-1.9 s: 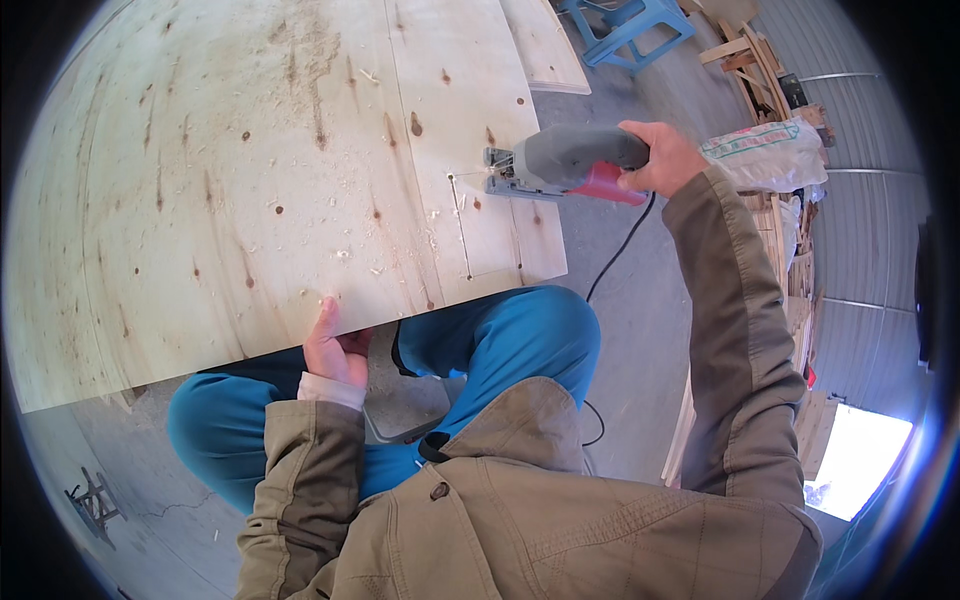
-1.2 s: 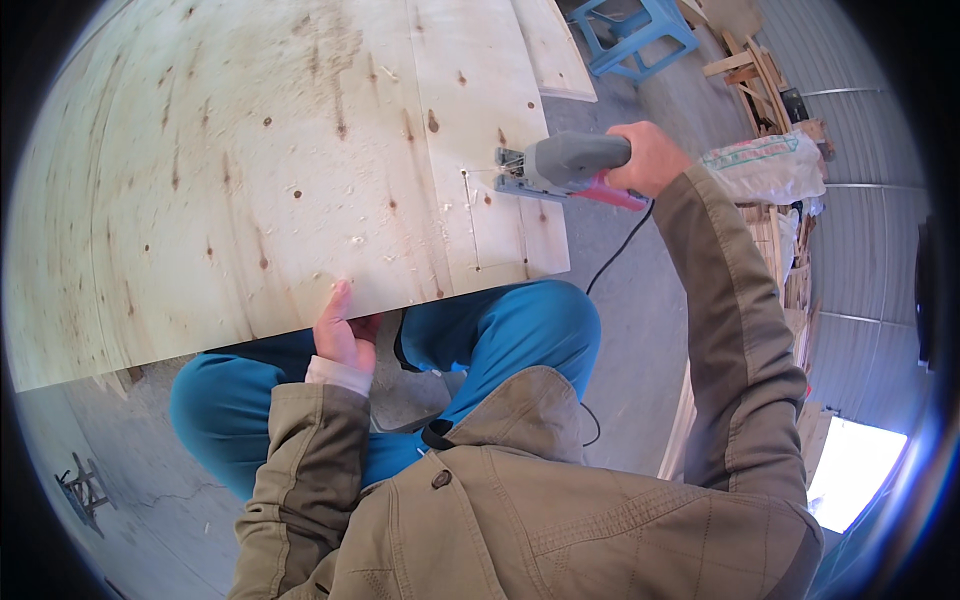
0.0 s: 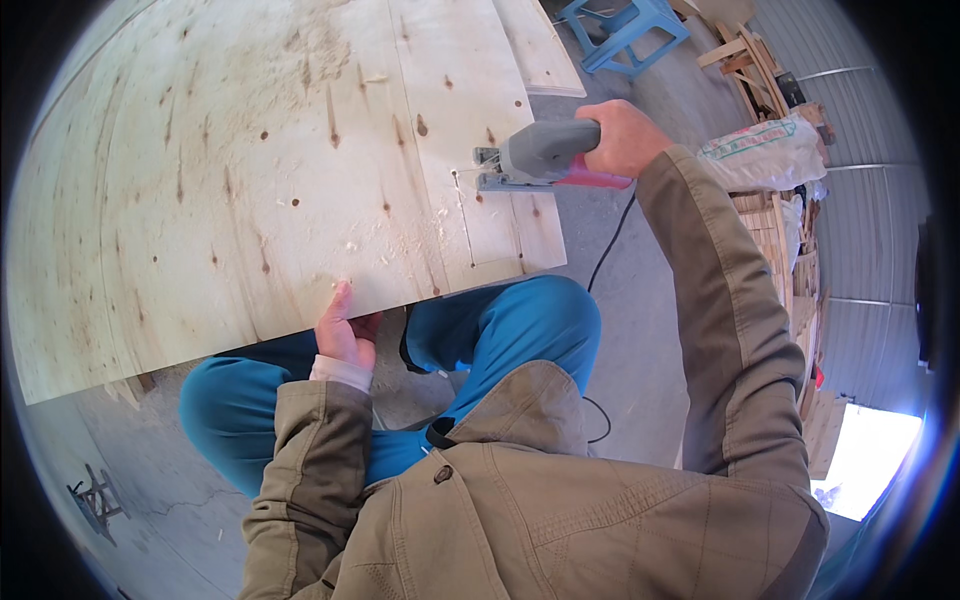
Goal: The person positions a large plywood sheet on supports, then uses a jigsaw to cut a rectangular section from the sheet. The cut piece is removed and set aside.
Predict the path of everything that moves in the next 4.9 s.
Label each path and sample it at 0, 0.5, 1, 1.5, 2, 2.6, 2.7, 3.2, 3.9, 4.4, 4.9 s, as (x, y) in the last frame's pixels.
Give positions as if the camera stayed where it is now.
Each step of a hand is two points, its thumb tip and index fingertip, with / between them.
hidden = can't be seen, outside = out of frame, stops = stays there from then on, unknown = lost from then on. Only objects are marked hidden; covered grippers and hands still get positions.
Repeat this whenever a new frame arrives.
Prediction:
grey and red corded jigsaw: (546, 156) (537, 151) (531, 149) (526, 150) (517, 150) (507, 150) (505, 150) (501, 150) (562, 136) (618, 238) (599, 256)
left hand: (340, 283)/(347, 279) (341, 284)/(348, 278) (343, 286)/(348, 277) (342, 286)/(348, 280) (341, 286)/(347, 280) (341, 286)/(347, 279) (342, 285)/(345, 278) (344, 283)/(350, 276) (353, 282)/(353, 273) (361, 276)/(365, 270) (359, 277)/(363, 273)
right hand: (588, 155)/(584, 140) (587, 146)/(580, 132) (585, 146)/(578, 133) (575, 150)/(568, 135) (571, 149)/(562, 135) (559, 148)/(550, 134) (559, 148)/(547, 134) (560, 148)/(548, 134) (633, 141)/(617, 119) (674, 255)/(677, 232) (639, 279)/(648, 247)

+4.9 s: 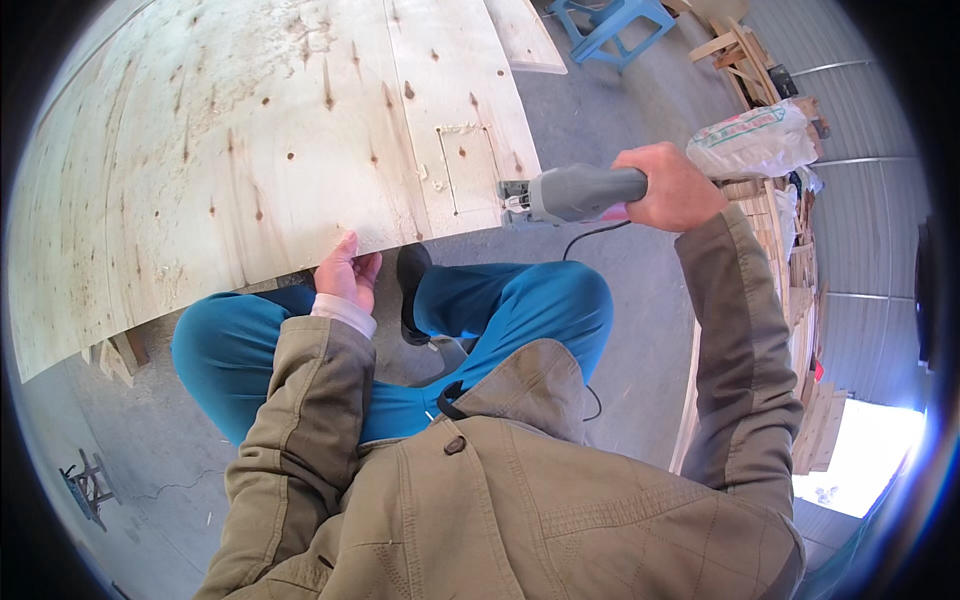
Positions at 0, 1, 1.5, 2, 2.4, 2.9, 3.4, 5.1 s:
grey and red corded jigsaw: (573, 195) (544, 193) (546, 193) (543, 194) (542, 195) (538, 194) (531, 194) (510, 198)
left hand: (348, 232)/(353, 231) (328, 228)/(340, 228) (306, 244)/(320, 237) stops
right hand: (614, 215)/(620, 185) (591, 193)/(586, 181) (598, 194)/(587, 182) (589, 198)/(585, 182) (584, 200)/(583, 184) (584, 196)/(575, 183) (571, 205)/(569, 185) (553, 205)/(547, 182)

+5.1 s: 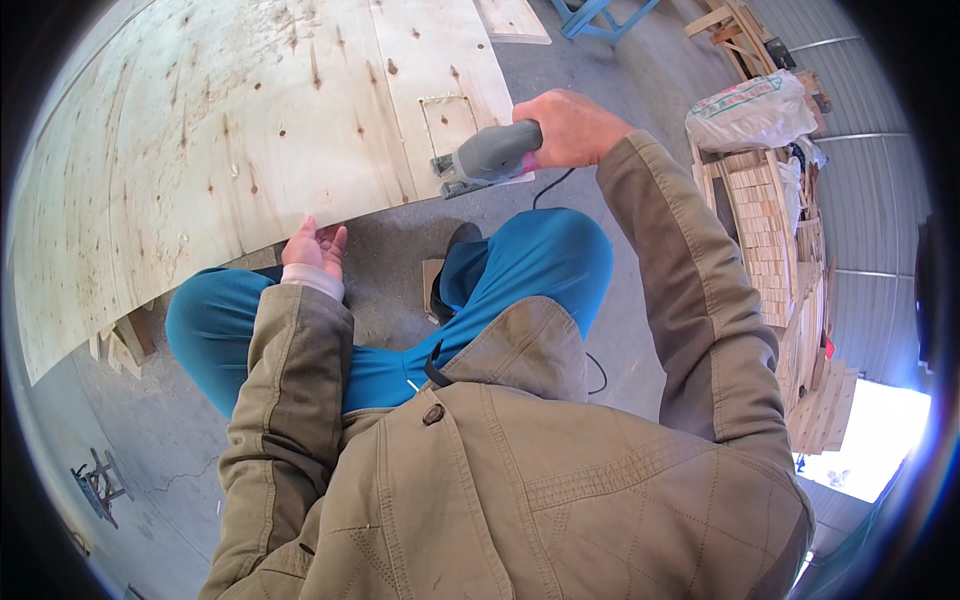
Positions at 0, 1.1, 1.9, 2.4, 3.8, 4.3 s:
grey and red corded jigsaw: (490, 154) (481, 156) (471, 164) (517, 153) (355, 75) (316, 82)
left hand: (305, 216)/(316, 211) (306, 216)/(316, 210) (318, 220)/(325, 216) (332, 211)/(341, 212) (325, 451)/(332, 454) (320, 442)/(326, 445)
right hand: (533, 159)/(526, 138) (524, 156)/(520, 138) (511, 173)/(515, 144) (572, 140)/(574, 124) (405, 18)/outside (353, 37)/(332, 32)

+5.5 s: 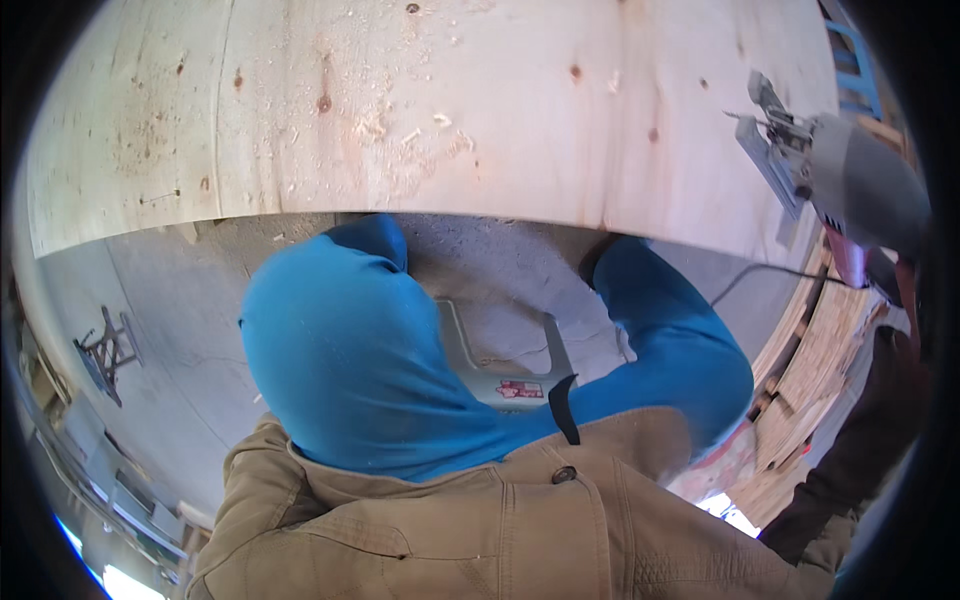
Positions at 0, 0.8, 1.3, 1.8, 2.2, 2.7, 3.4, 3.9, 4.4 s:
grey and red corded jigsaw: (852, 187) (855, 439) (865, 258) (845, 362) (711, 571) outside (143, 226) (126, 460) (134, 379)
grey-green plastic stool: (510, 375) (467, 414) (458, 342) (398, 373) (391, 356) (360, 361) (325, 368) (286, 359) (243, 380)
left hand: (349, 378)/(348, 382) (447, 357)/(426, 295) (507, 388)/(495, 378) (379, 372)/(370, 369) (399, 363)/(393, 347) (397, 363)/(388, 344) (318, 387)/(311, 377) (293, 349)/(291, 318) (204, 407)/(215, 361)
right hand: (898, 257)/(903, 219) (867, 473)/(889, 452) unknown

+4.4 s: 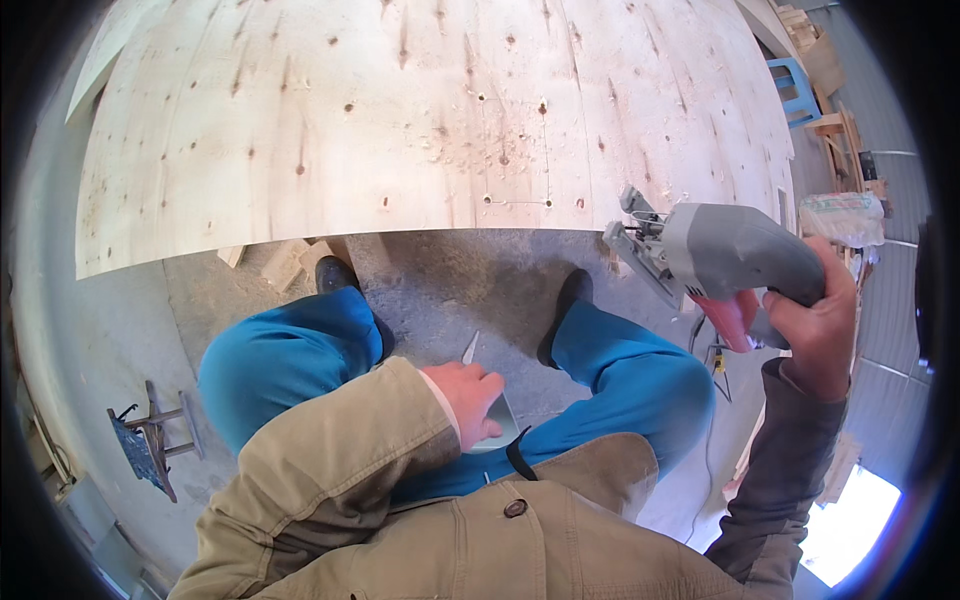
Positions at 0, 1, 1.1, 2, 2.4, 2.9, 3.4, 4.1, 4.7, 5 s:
grey and red corded jigsaw: (717, 258) (727, 222) (707, 186) (635, 91) (639, 92) (607, 84) (601, 79) (606, 83) (602, 90) (601, 90)
left hand: (493, 432)/(494, 385) (479, 268)/(455, 253) (472, 259)/(448, 244) (496, 285)/(486, 264) (503, 292)/(496, 269) (515, 307)/(508, 287) (509, 317)/(504, 293) (514, 334)/(503, 305) (506, 341)/(499, 311) (508, 351)/(501, 318)
right hand: (780, 298)/(782, 263) (783, 252)/(786, 226) (771, 212)/(771, 186) (698, 100)/(688, 75) (702, 104)/(693, 81) (670, 81)/(660, 59) (652, 71)/(648, 50) (657, 74)/(650, 52) (647, 101)/(641, 86) (646, 97)/(639, 84)

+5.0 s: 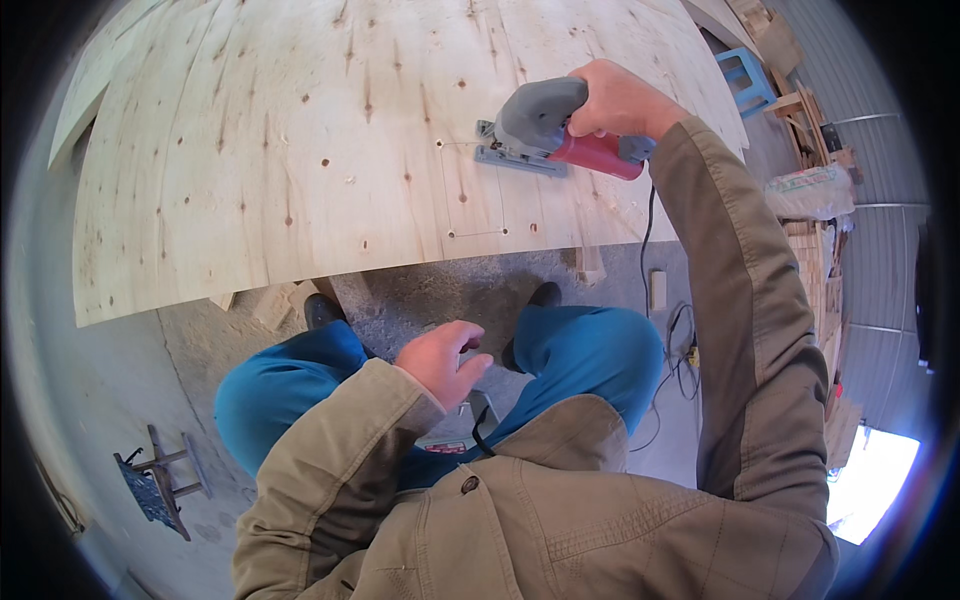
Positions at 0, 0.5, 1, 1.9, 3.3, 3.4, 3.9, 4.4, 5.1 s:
grey and red corded jigsaw: (542, 124) (535, 121) (527, 117) (513, 116) (486, 116) (485, 116) (481, 115) (484, 117) (598, 186)
left hand: (483, 362)/(475, 334) (491, 371)/(483, 343) (489, 377)/(480, 350) (495, 383)/(487, 354) stops
right hand: (581, 126)/(575, 113) (577, 119)/(562, 100) (570, 116)/(563, 100) (557, 109)/(544, 96) (529, 109)/(520, 92) (528, 109)/(519, 92) (527, 105)/(516, 93) (537, 107)/(523, 92) (662, 184)/(653, 160)

